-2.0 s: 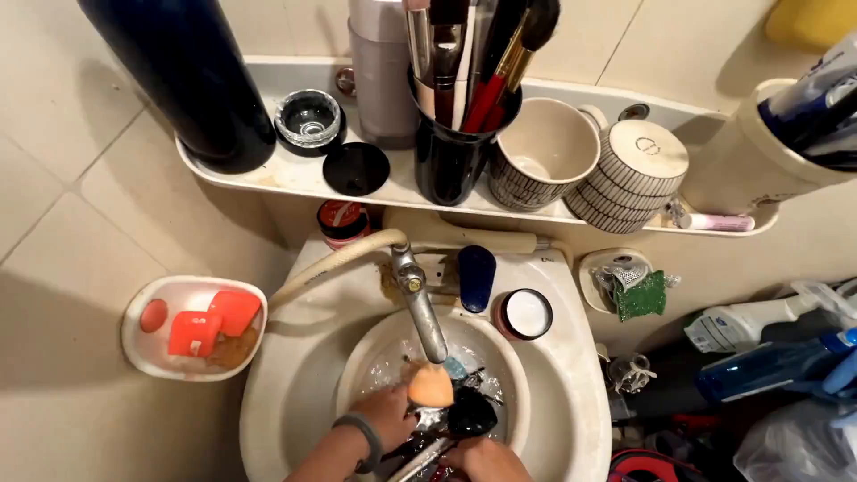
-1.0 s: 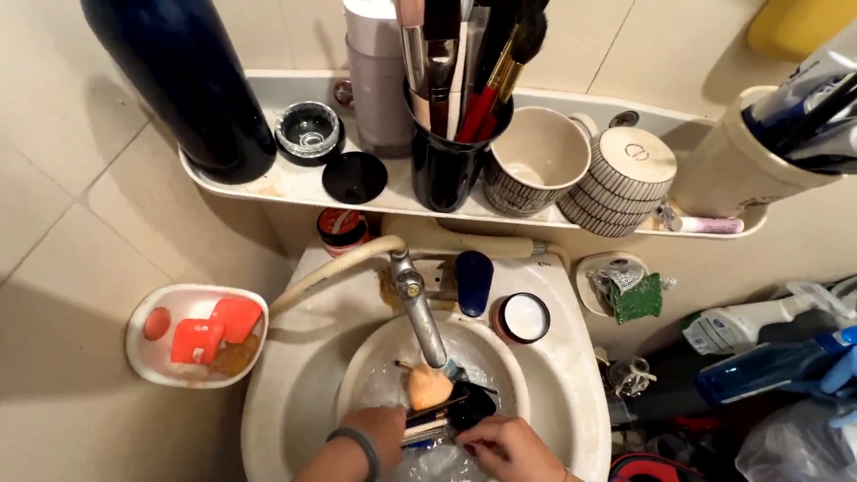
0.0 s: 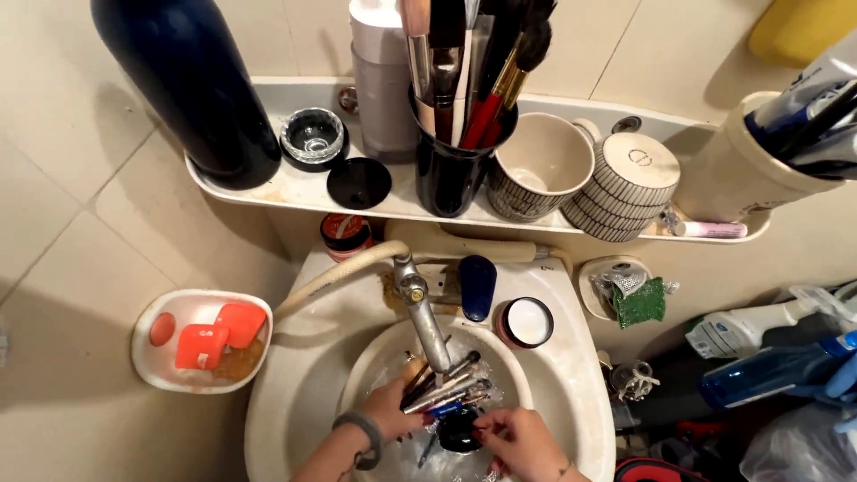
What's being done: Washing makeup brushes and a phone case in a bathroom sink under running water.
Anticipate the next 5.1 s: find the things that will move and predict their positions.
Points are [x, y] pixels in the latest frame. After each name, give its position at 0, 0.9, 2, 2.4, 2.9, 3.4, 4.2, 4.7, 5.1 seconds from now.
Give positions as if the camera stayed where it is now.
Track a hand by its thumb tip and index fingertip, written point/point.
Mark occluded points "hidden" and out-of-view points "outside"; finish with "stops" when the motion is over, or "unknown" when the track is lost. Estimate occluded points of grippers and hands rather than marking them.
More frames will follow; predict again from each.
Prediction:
bunch of silver, cream and brown makeup brushes: [442, 388] [446, 419] [459, 409] [454, 395] [433, 387] [451, 408] [466, 415] stops
left hand: [430, 423]/[421, 394] [416, 425]/[411, 418] [442, 376]/[454, 372] [436, 374]/[432, 357] [409, 366]/[414, 367] [444, 376]/[447, 372] [458, 379]/[456, 369] stops
right hand: [477, 435]/[473, 434] [430, 435]/[436, 438] [476, 436]/[470, 406] [507, 415]/[469, 429] [511, 469]/[496, 455] [512, 376]/[501, 393] [469, 289]/[454, 317] stops

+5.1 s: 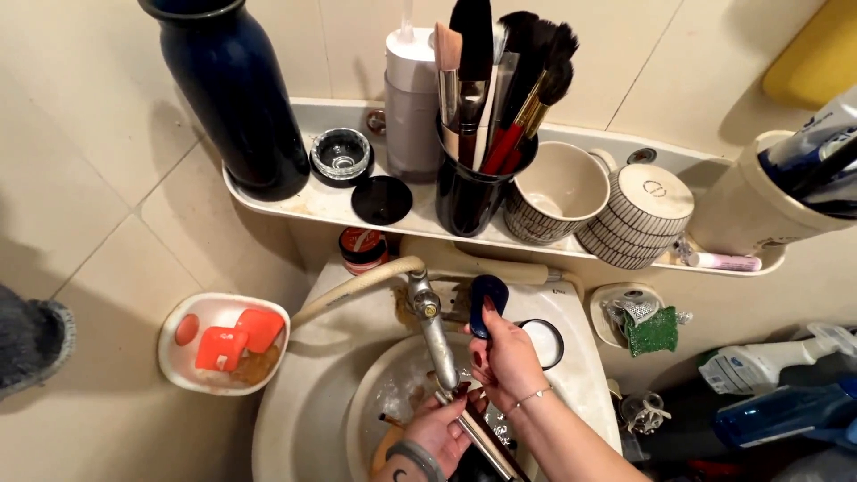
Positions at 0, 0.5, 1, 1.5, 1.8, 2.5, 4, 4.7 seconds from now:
bunch of silver, cream and brown makeup brushes: [482, 439] [482, 436] [466, 426] [484, 419] [492, 426] [485, 426] [467, 436] [473, 424]
left hand: [467, 396]/[464, 385] [469, 396]/[468, 388] [462, 393]/[472, 387] [464, 390]/[462, 388] [461, 395]/[453, 402] [446, 388]/[451, 393] [459, 387]/[464, 387] [428, 367]/[449, 381]
right hand: [486, 305]/[468, 329] [489, 305]/[469, 331] [459, 444]/[454, 429] [483, 447]/[482, 439] [497, 441]/[493, 444] [492, 442]/[489, 439] [461, 453]/[465, 463] [478, 445]/[472, 447]

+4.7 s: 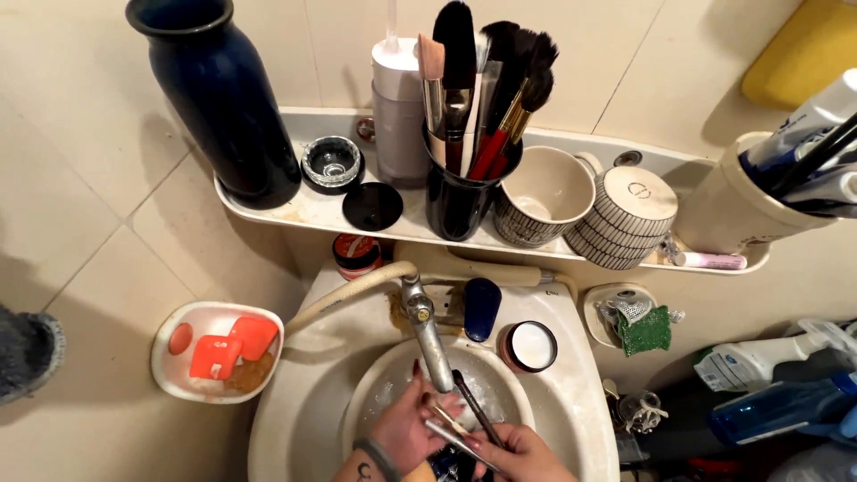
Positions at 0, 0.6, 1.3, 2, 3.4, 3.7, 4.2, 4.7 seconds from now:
bunch of silver, cream and brown makeup brushes: [465, 426] [447, 433] [465, 430] [471, 425] [457, 433] [476, 417] [485, 423] [495, 412]
left hand: [418, 370]/[440, 383] [388, 363]/[402, 380] [401, 376]/[423, 395] [435, 390]/[440, 393] [443, 391]/[452, 392] [447, 388]/[454, 389] [441, 372]/[449, 372] [447, 369]/[454, 372]
right hand: [470, 446]/[464, 448] [480, 481]/[471, 472] [488, 387]/[456, 404] [476, 389]/[468, 396] [499, 457]/[458, 412] [467, 462]/[511, 366] [461, 405]/[458, 410] [476, 405]/[472, 407]

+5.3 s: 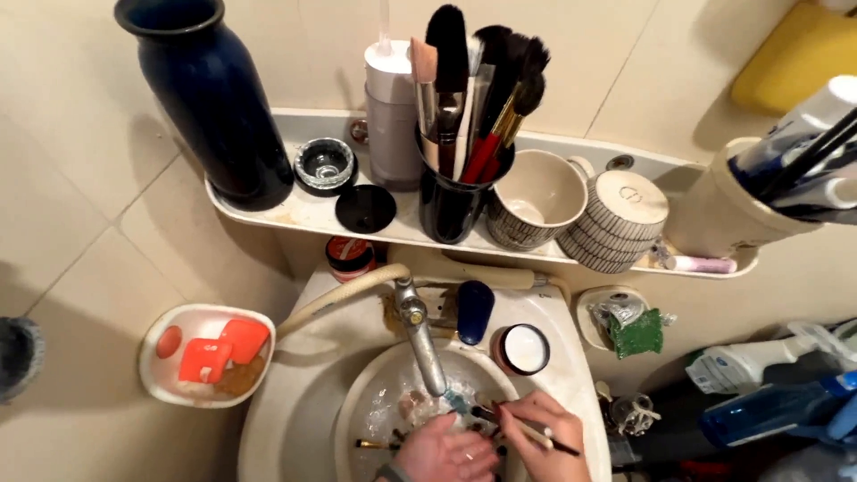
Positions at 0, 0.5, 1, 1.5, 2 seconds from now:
bunch of silver, cream and brown makeup brushes: [522, 427] [477, 449] [480, 454] [551, 432] [535, 452]
left hand: [454, 413]/[484, 439] [456, 375]/[473, 409] [446, 402]/[468, 428] [513, 455]/[500, 413] [510, 470]/[492, 469]
right hand: [499, 413]/[497, 411] [477, 476]/[477, 457] [478, 476]/[475, 466] [535, 419]/[528, 428] [489, 437]/[487, 448]

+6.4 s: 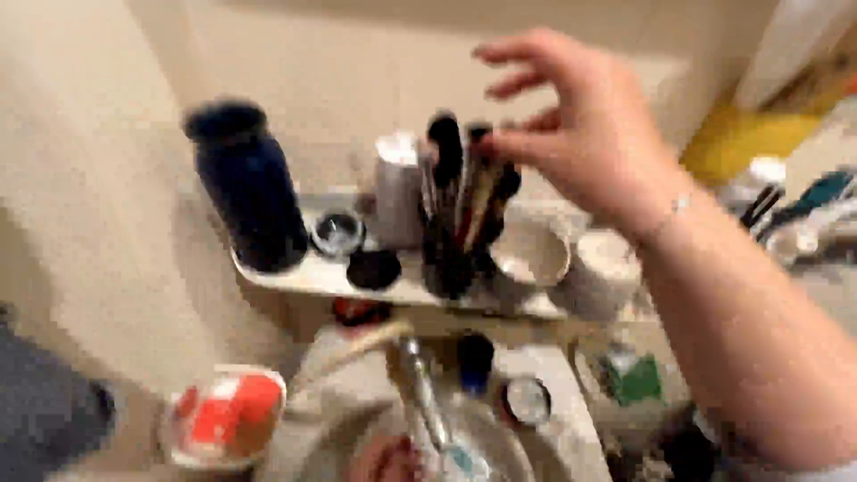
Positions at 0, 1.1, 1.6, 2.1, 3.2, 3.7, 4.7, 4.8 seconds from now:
bunch of blue and red handled makeup brushes: hidden outside outside outside outside [485, 477] stops
bunch of thin dark makeup brushes: hidden [442, 474] [442, 474] outside [432, 471] stops
left hand: [405, 443]/[418, 449] outside/[400, 447] outside outside outside outside outside outside
right hand: [484, 149]/[481, 58] outside unknown

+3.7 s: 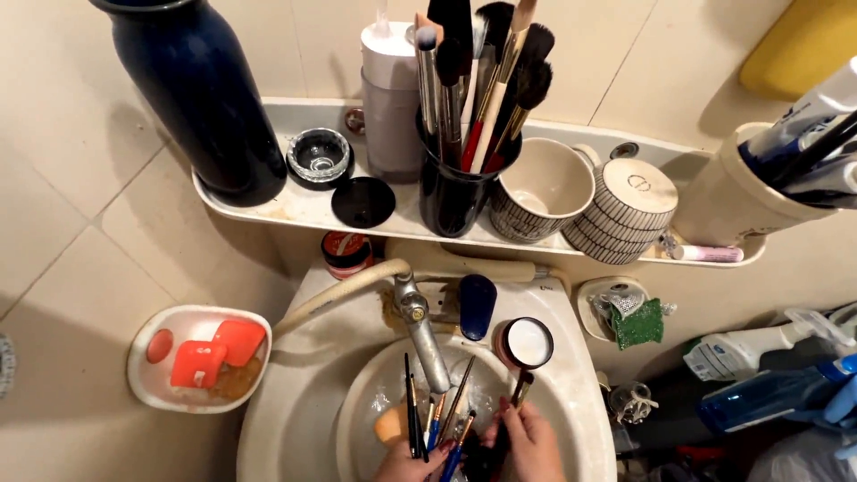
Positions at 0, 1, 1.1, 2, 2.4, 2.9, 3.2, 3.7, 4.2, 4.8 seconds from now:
bunch of blue and red handled makeup brushes: [489, 428] [494, 431] [491, 433] [495, 425] [471, 435] [459, 441] [457, 414] [456, 422] [486, 422] [497, 409]
bunch of thin dark makeup brushes: [426, 415] [424, 414] [429, 416] [441, 426] hidden hidden hidden hidden hidden hidden
left hand: [451, 443]/[458, 443] [445, 442]/[449, 446] [451, 452]/[453, 444] [442, 464]/[425, 419] [450, 395]/[453, 405] [427, 388]/[447, 405] [430, 378]/[441, 389] [412, 372]/[415, 377] [454, 376]/[454, 370] [436, 364]/[472, 363]
right hand: [502, 403]/[496, 418] [491, 409]/[488, 419] [481, 413]/[479, 422] [487, 391]/[481, 414] [453, 460]/[452, 426] [461, 422]/[436, 413] [495, 388]/[461, 390] [491, 446]/[470, 410] [467, 414]/[462, 410] [486, 402]/[479, 406]

